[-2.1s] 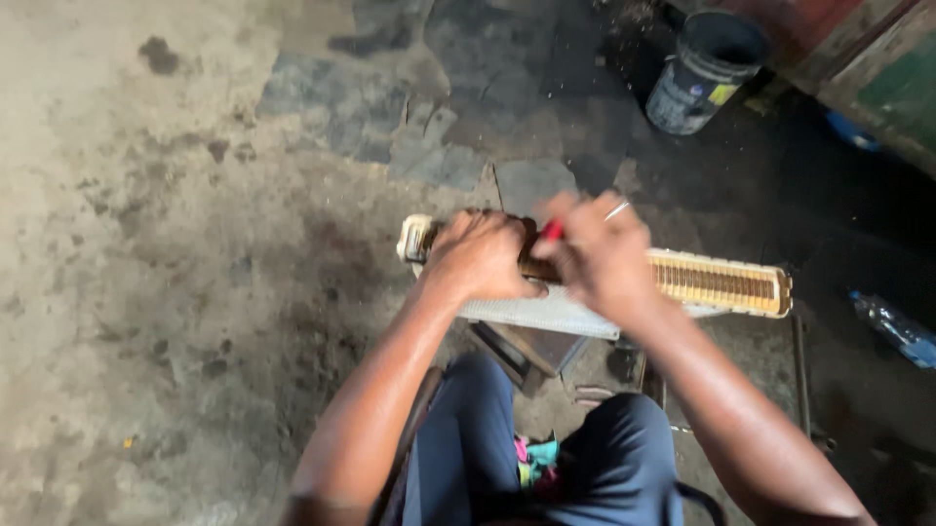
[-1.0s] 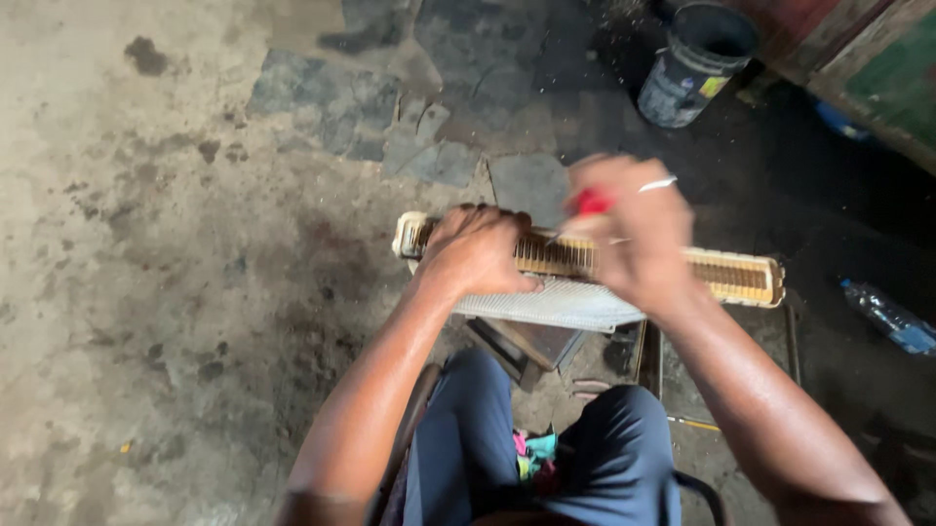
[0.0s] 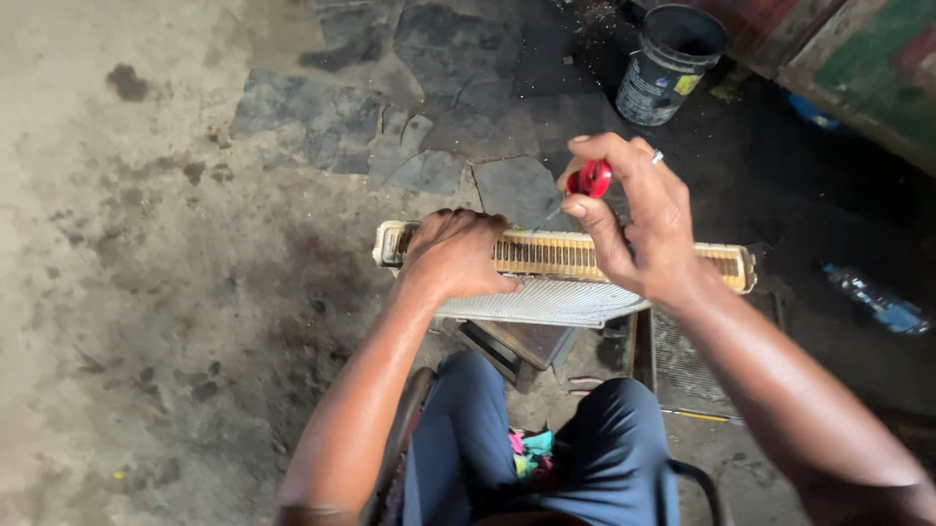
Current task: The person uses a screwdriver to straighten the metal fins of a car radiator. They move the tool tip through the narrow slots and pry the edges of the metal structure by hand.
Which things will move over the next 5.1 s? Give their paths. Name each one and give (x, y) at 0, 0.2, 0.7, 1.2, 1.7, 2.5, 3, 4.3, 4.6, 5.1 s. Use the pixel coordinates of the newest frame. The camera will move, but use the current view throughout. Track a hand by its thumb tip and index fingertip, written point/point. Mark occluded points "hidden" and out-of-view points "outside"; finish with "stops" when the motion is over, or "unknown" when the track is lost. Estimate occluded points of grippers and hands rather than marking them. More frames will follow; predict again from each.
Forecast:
red-handled thin metal rod tool: (584, 184) (558, 196) (521, 234) (532, 228) (529, 236) (523, 161) (493, 65) (452, 150) (464, 149) (584, 175)
left hand: (512, 288)/(497, 236) (512, 290)/(499, 238) (517, 288)/(499, 237) (517, 284)/(500, 228) (525, 266)/(526, 195) (535, 189)/(523, 133) (499, 162)/(512, 89) (401, 161)/(432, 49) (411, 165)/(436, 36) (594, 188)/(594, 126)
right hand: (559, 204)/(578, 153) (537, 221)/(544, 174) (521, 250)/(516, 213) (525, 255)/(522, 212) (564, 308)/(560, 232) (559, 298)/(549, 230) (558, 299)/(552, 229) (562, 296)/(558, 229) (561, 297)/(556, 228) (563, 298)/(570, 247)

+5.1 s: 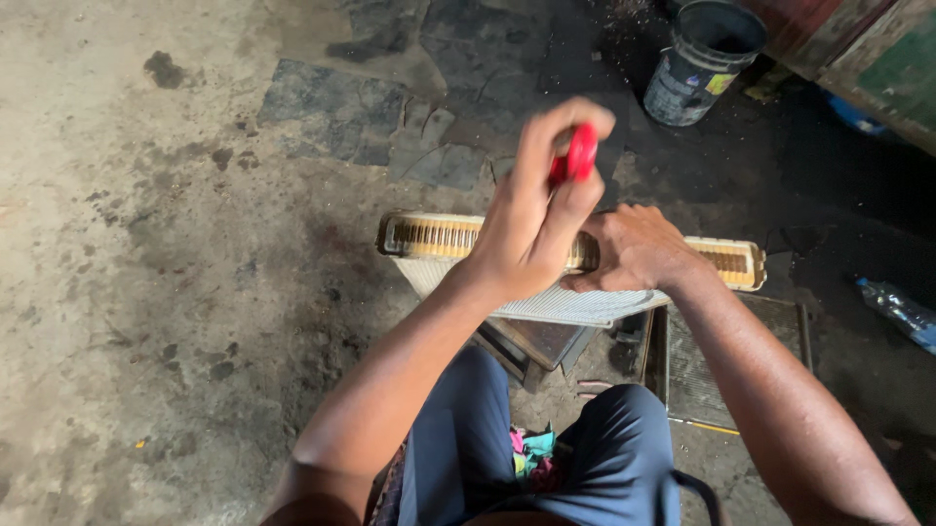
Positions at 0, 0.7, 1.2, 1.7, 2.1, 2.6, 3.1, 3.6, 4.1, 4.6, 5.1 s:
red-handled thin metal rod tool: (570, 164) (558, 145) hidden hidden hidden (538, 241) (538, 241) (533, 215) (516, 215) (565, 152) (547, 192)
left hand: (583, 178)/(589, 117) (561, 136)/(569, 130) (593, 147)/(581, 188) (556, 188)/(542, 220) (564, 149)/(560, 211) (540, 274)/(532, 196) (527, 285)/(510, 223) (517, 267)/(499, 219) (508, 288)/(501, 239) (505, 283)/(501, 225) (510, 280)/(507, 222)
right hand: (571, 296)/(581, 246) (571, 293)/(567, 228) (566, 290)/(582, 240) (570, 290)/(570, 224) (568, 292)/(564, 226) (575, 296)/(566, 226) (605, 293)/(581, 216) (526, 247)/(525, 189) (515, 254)/(513, 203) (559, 213)/(586, 147) (542, 230)/(554, 181)

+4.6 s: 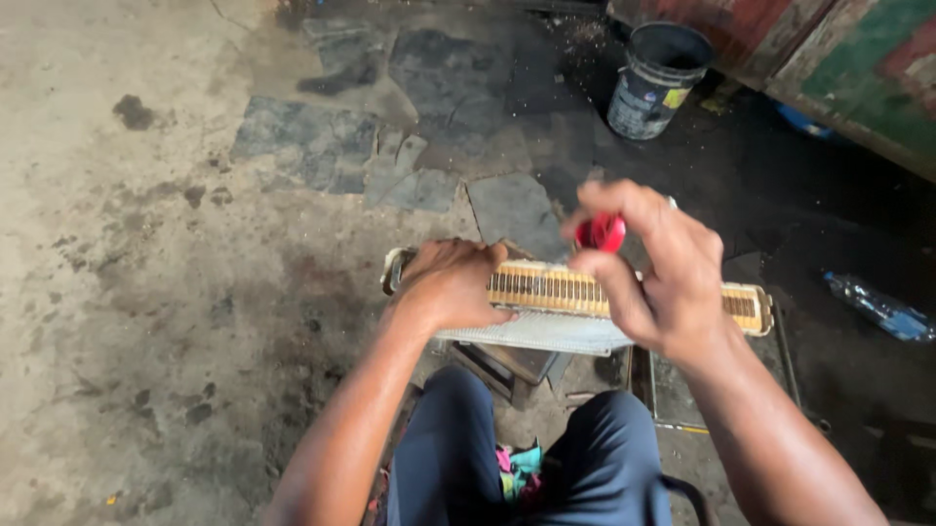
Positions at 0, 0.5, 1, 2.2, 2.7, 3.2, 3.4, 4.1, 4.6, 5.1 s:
red-handled thin metal rod tool: (597, 235) (569, 259) (550, 268) (567, 249) (555, 250) (553, 267) (543, 269) (531, 277) (528, 279) (701, 192)
right hand: (569, 263)/(595, 201) (547, 273)/(559, 228) (545, 280)/(556, 240) (567, 262)/(574, 216) (550, 266)/(560, 224) (540, 280)/(549, 236) (533, 284)/(540, 244) (525, 292)/(527, 253) (526, 291)/(528, 249) (756, 168)/(741, 123)

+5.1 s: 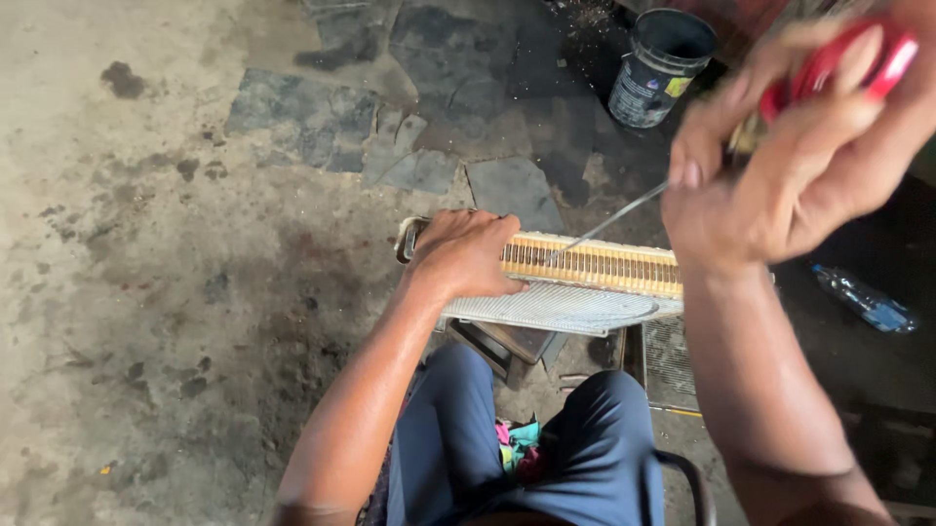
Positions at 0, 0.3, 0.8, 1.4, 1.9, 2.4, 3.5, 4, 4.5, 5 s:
red-handled thin metal rod tool: (739, 143) (742, 121) (695, 128) (645, 115) (601, 167) (550, 240) (622, 214) (567, 235) (570, 214) (534, 252)
right hand: (779, 132)/(763, 91) (894, 43)/(801, 40) (822, 48)/(788, 11) (705, 79)/(717, 11) (574, 155)/(583, 158) (535, 252)/(541, 214) (594, 214)/(620, 162) (549, 247)/(560, 205) (549, 226)/(569, 180) (522, 264)/(526, 222)

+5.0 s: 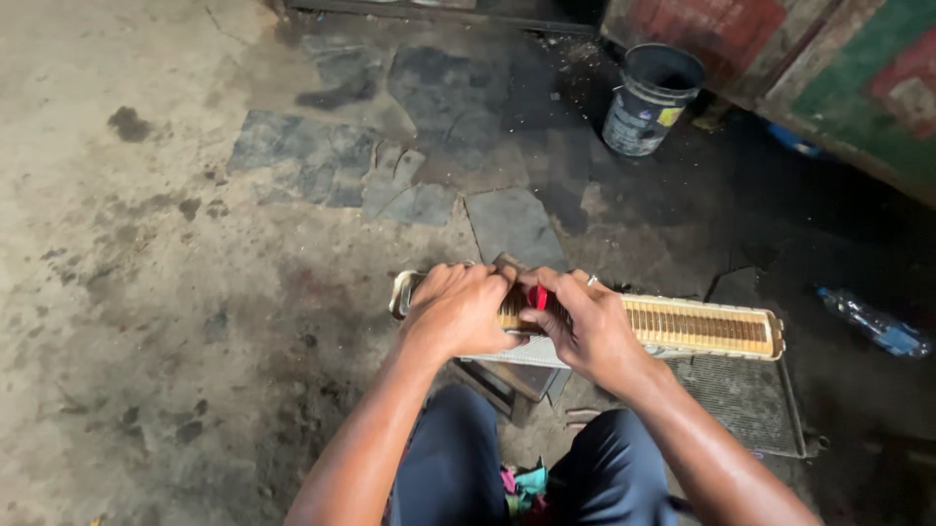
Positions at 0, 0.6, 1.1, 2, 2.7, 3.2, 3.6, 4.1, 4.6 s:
red-handled thin metal rod tool: (537, 298) (535, 292) (627, 254) (561, 276) (543, 287) (560, 279) (546, 285) (695, 185) (726, 201)
right hand: (525, 309)/(527, 269) (530, 301)/(529, 260) (597, 271)/(624, 222) (544, 289)/(558, 248) (529, 301)/(533, 261) (540, 291)/(544, 246) (533, 286)/(543, 248) (795, 148)/(800, 58) (886, 135)/(823, 97)

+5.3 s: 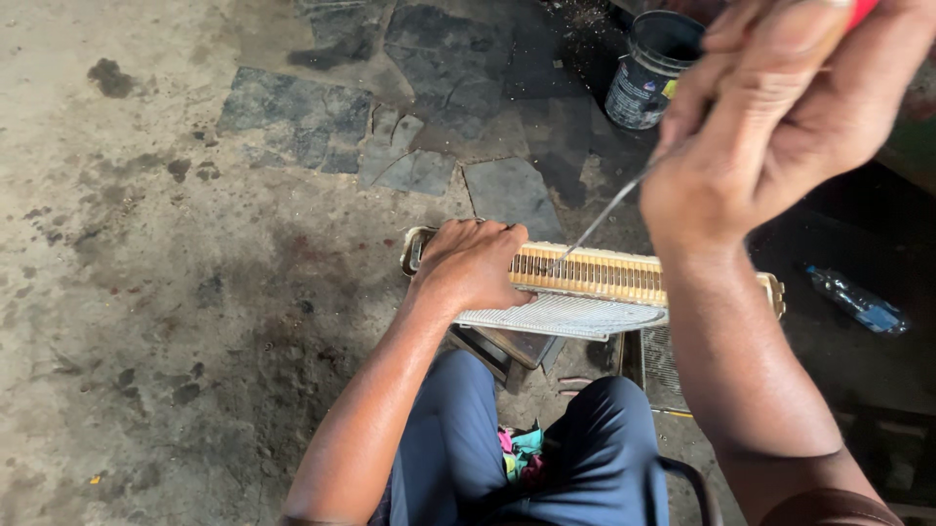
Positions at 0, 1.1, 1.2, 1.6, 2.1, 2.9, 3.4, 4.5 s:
red-handled thin metal rod tool: (658, 164) (629, 173) (631, 175) (597, 217) (590, 258) (593, 215) (573, 264) (579, 250)
right hand: (800, 30)/outside (740, 27)/outside (742, 28)/outside (553, 220)/(569, 180) (570, 258)/(592, 221) (563, 230)/(590, 183) (550, 270)/(567, 227) (554, 266)/(575, 222)

